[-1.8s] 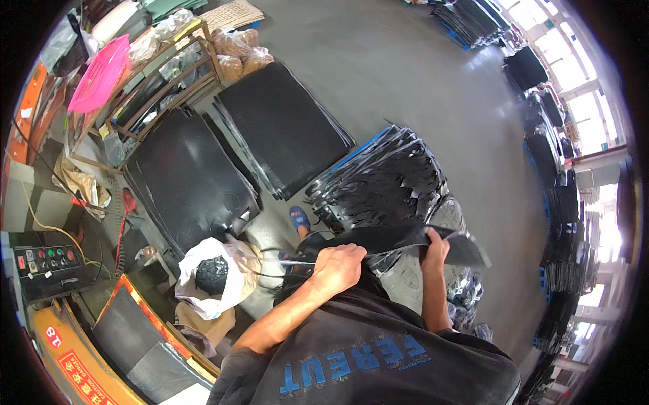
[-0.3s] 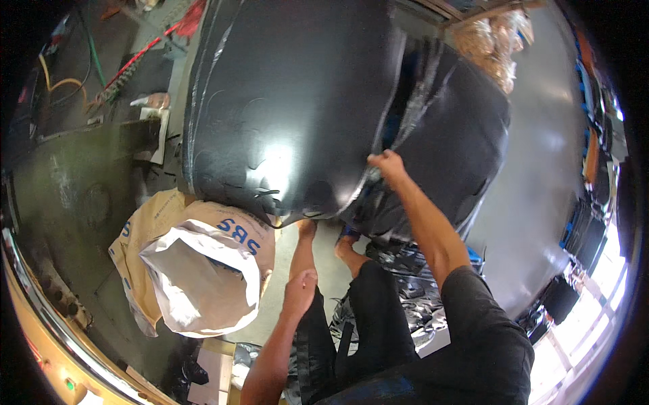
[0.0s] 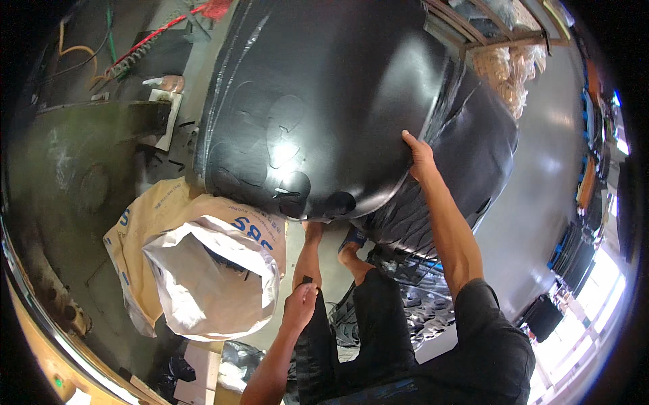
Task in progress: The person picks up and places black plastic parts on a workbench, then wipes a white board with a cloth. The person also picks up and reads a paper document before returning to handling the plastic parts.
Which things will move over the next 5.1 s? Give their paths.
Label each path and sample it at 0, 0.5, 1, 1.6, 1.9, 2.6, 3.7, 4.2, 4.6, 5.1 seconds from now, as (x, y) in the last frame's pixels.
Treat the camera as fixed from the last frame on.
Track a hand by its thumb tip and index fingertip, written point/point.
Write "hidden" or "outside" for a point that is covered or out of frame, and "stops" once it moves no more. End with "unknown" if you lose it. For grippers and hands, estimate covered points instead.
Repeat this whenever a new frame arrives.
black sheet with shoe-shaped cutouts: (324, 111) hidden outside outside (153, 398) (133, 377) (126, 383) stops
left hand: (314, 289)/(314, 285) (224, 290)/(233, 282) outside outside outside outside outside outside outside outside

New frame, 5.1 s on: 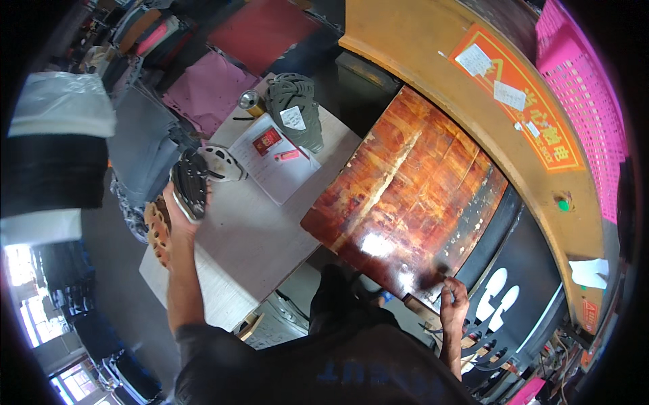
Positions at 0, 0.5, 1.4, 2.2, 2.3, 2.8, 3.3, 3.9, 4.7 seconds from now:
sole-shaped cutting die: (190, 185) (488, 331) (532, 321) (529, 317) (529, 317) (529, 317) (529, 317) (529, 317) (541, 306)
left hand: (170, 181)/(196, 173) (467, 343)/(470, 300) (486, 293)/(491, 276) (460, 293)/(446, 301) (462, 294)/(447, 301) (465, 279)/(456, 284) (510, 258)/(500, 258) (491, 230)/(487, 237) (531, 268)/(532, 269)
right hand: (447, 288)/(447, 281) (469, 341)/(472, 333) (513, 326)/(524, 317) (517, 322)/(529, 312) (526, 327)/(533, 323) (523, 333)/(521, 335) (531, 323)/(529, 322) (538, 309)/(536, 310) (516, 305)/(529, 292)

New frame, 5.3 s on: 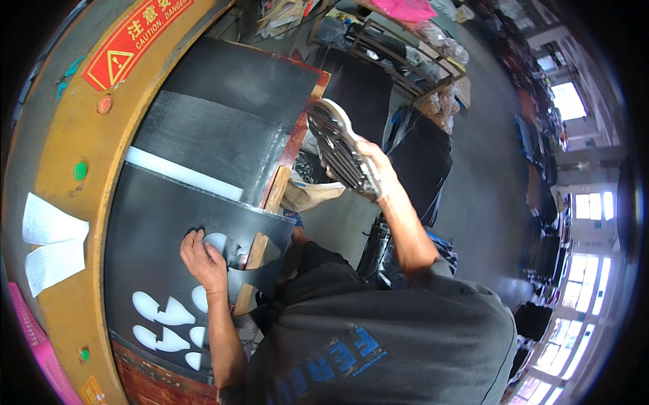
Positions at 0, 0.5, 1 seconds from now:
sole-shaped cutting die: (343, 149) (356, 138) (338, 134)
right hand: (357, 143)/(328, 131) (384, 130)/(345, 131) (362, 123)/(325, 131)

